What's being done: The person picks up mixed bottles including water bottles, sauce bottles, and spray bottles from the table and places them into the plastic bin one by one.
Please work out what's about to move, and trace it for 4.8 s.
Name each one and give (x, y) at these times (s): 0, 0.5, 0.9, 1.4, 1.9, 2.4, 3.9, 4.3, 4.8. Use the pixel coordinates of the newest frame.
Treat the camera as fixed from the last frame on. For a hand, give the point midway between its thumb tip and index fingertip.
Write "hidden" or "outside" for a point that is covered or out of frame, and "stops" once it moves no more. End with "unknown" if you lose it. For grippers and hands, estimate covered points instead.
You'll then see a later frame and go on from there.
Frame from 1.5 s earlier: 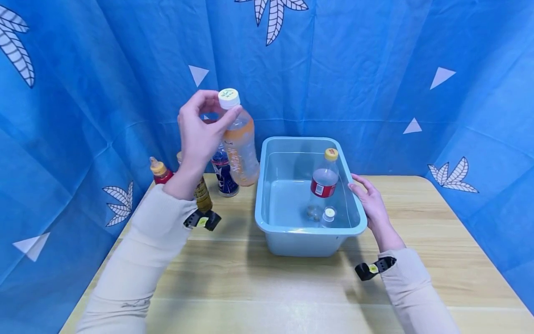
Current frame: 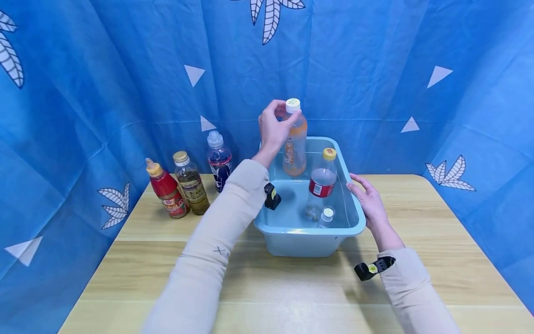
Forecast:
orange-labeled bottle with white cap: (294, 140) (299, 149) (305, 156) (309, 161) stops
left hand: (291, 107) (299, 119) (305, 126) (310, 135) (312, 141) (316, 141) (312, 138) (309, 132) (305, 126)

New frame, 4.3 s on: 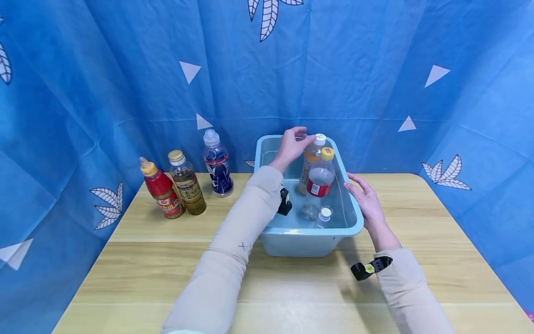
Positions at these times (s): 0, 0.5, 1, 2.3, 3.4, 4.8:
left hand: (307, 131) (303, 124) (292, 128) (229, 147) (176, 162) (171, 157)

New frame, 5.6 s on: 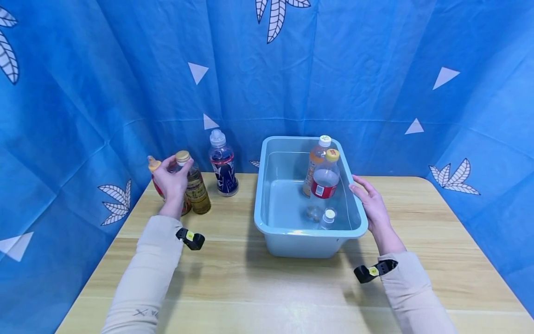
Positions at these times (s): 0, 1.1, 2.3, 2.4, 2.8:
oil bottle with gold cap: (194, 185) (201, 184) (224, 161) (226, 159) (242, 147)
left hand: (178, 156) (186, 150) (215, 117) (220, 113) (237, 99)

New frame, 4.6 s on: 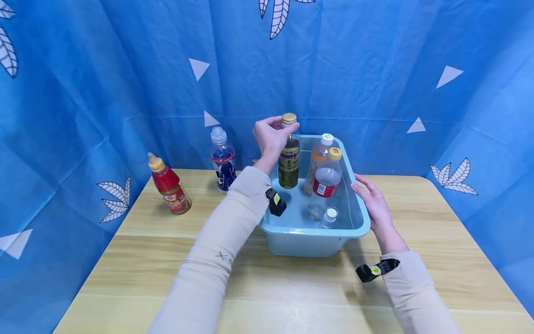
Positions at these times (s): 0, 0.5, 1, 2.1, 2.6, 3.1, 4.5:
oil bottle with gold cap: (289, 155) (288, 158) (287, 161) (285, 164) stops
left hand: (288, 119) (288, 126) (287, 130) (285, 135) (287, 137) (284, 133) (263, 121)

